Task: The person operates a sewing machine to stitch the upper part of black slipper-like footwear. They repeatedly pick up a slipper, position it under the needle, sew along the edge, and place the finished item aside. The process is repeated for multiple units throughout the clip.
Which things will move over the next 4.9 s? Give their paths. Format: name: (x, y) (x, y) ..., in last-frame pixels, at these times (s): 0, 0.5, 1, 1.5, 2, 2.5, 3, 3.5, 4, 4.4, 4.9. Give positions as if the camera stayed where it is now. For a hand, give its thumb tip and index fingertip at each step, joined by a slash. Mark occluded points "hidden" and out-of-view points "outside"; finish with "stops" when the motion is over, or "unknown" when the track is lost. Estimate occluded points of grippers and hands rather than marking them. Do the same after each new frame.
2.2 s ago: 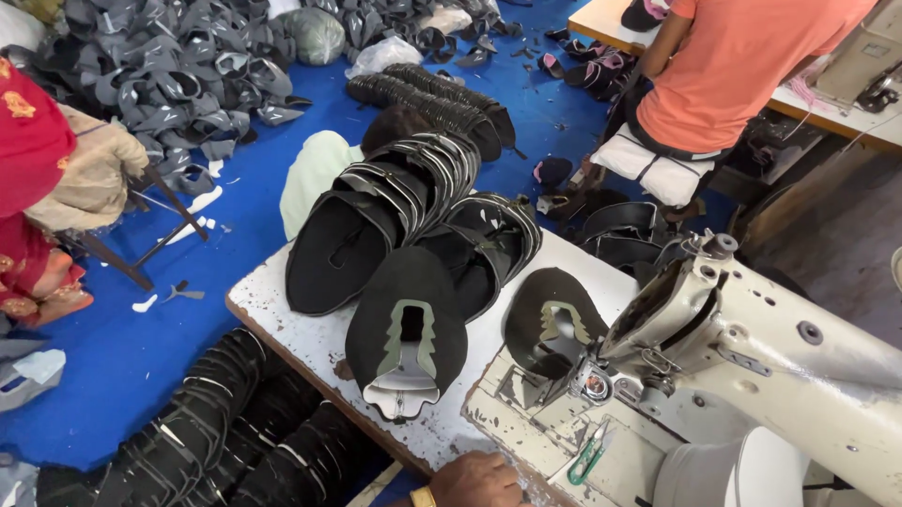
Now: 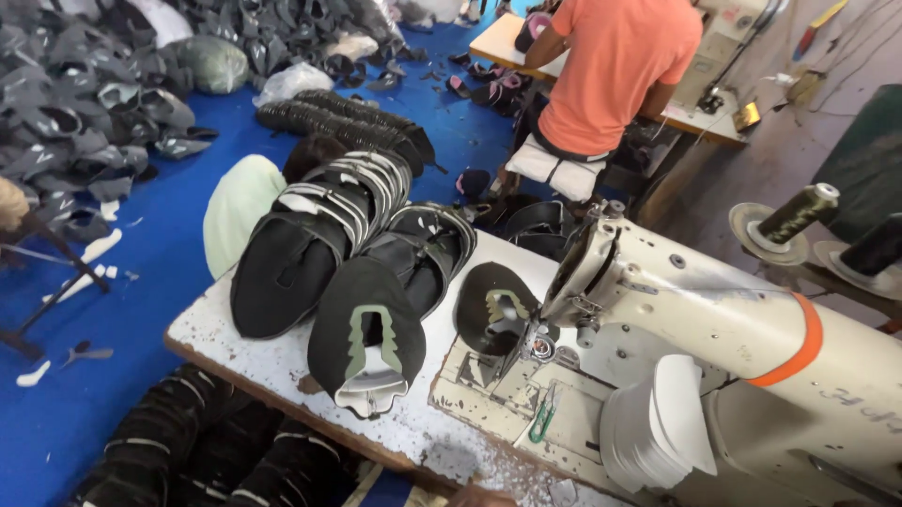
small metal bobbin: hidden hidden (408, 456) (516, 477) (535, 418) (559, 336) (548, 343) (549, 343) (563, 335) stops

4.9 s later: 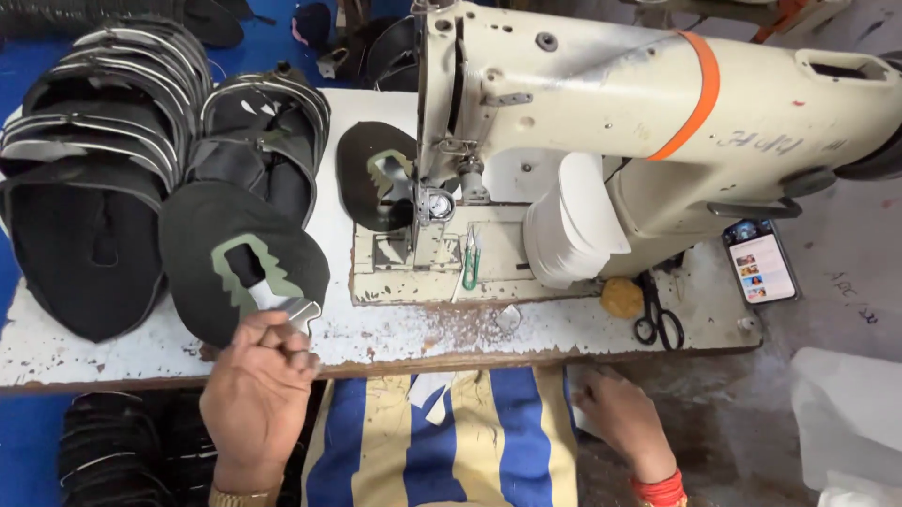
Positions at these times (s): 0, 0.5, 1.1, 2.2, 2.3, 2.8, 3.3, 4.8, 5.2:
dark olive shoe upper with green trim: (379, 176) (379, 176) (379, 176) (379, 176) (379, 176) (373, 179) (369, 194) (400, 259) (390, 268)
round silver bobbin cover: (507, 320) (499, 334) (444, 225) (455, 228) (444, 225) (435, 226) stops
left hand: (257, 339)/(288, 319) (386, 307)/(384, 307) (408, 320)/(401, 306) (420, 328)/(416, 316) (416, 326)/(412, 314) (406, 206)/(409, 179) (386, 236)/(404, 195) (401, 244)/(402, 207) (398, 247)/(404, 215)
right hand: (577, 395)/(579, 378) (511, 342)/(509, 315) (469, 234)/(461, 214) (474, 238)/(470, 231) (466, 242)/(464, 229) (473, 346)/(469, 321) (466, 365)/(458, 350) (419, 289)/(405, 280) (408, 297)/(397, 289)

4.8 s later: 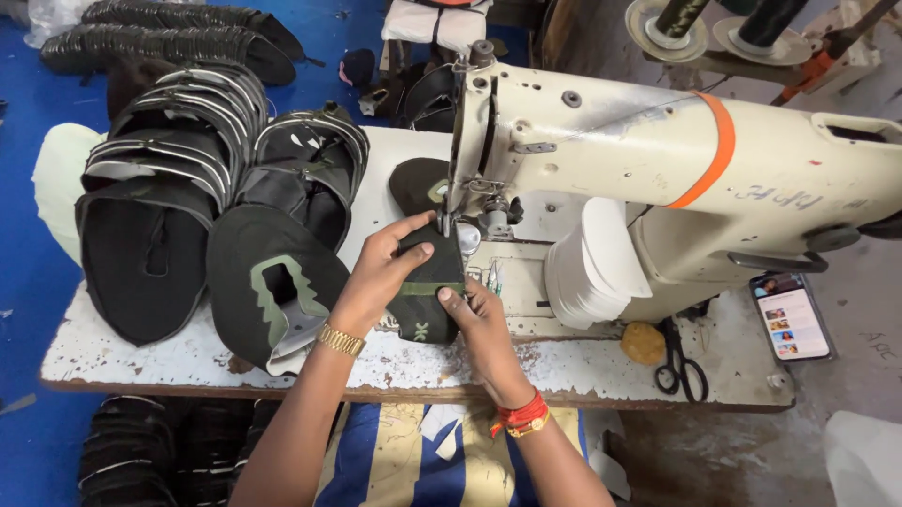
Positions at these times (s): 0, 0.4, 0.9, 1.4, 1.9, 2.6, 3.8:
dark olive shoe upper with green trim: (427, 265) (416, 272) (409, 260) (412, 252) (406, 260) (415, 240) (424, 213)
left hand: (429, 250)/(432, 217) (425, 254)/(433, 225) (423, 232)/(434, 208) (420, 276)/(381, 211) (413, 291)/(417, 247) (428, 207)/(409, 167) (445, 187)/(443, 130)
right hand: (442, 293)/(429, 285) (431, 301)/(421, 293) (426, 281)/(412, 273) (435, 322)/(437, 314) (419, 331)/(430, 319) (441, 268)/(448, 261) (450, 312)/(448, 296)

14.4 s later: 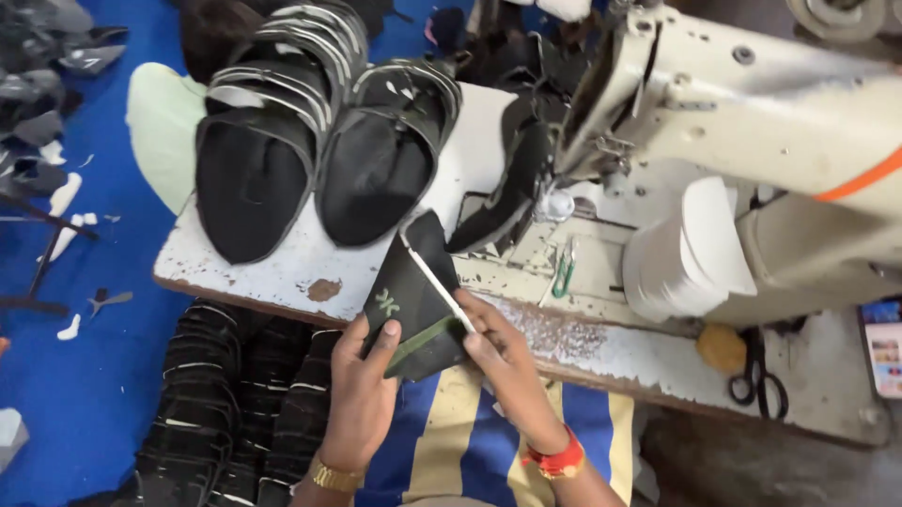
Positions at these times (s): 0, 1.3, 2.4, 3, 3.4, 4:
dark olive shoe upper with green trim: (510, 183) (510, 183) (510, 183) (569, 104) (577, 63) hidden
dark olive shoe upper with green trim: (416, 303) (448, 289) (508, 208) (514, 210) (506, 209) (499, 239)
left hand: (391, 323)/(404, 301) (450, 267)/(459, 256) (535, 183)/(541, 170) (530, 189)/(537, 172) (508, 198)/(497, 183) (505, 270)/(507, 208)
right hand: (475, 337)/(469, 295) (484, 348)/(480, 338) (519, 260)/(513, 255) (591, 200)/(594, 188) (597, 218)/(596, 216) (504, 312)/(515, 297)

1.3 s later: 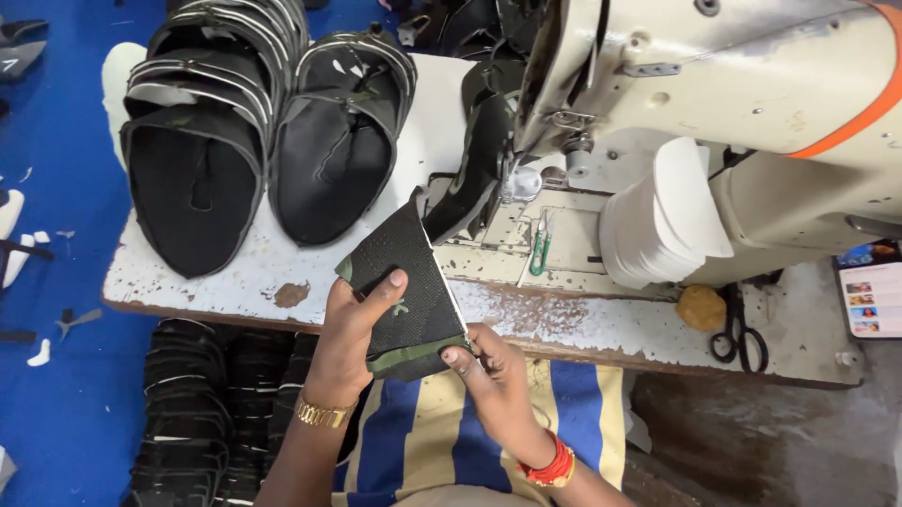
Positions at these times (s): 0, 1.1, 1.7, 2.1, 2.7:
dark olive shoe upper with green trim: (476, 162) (476, 162) (521, 82) (515, 40) hidden
dark olive shoe upper with green trim: (404, 296) (462, 202) (470, 202) (459, 203) (455, 236)
left hand: (401, 274)/(411, 260) (486, 173)/(493, 158) (483, 179)/(490, 159) (459, 193)/(449, 176) (462, 270)/(458, 203)
right hand: (449, 352)/(445, 341) (478, 255)/(472, 250) (554, 180)/(557, 167) (558, 201)/(557, 199) (469, 310)/(479, 293)

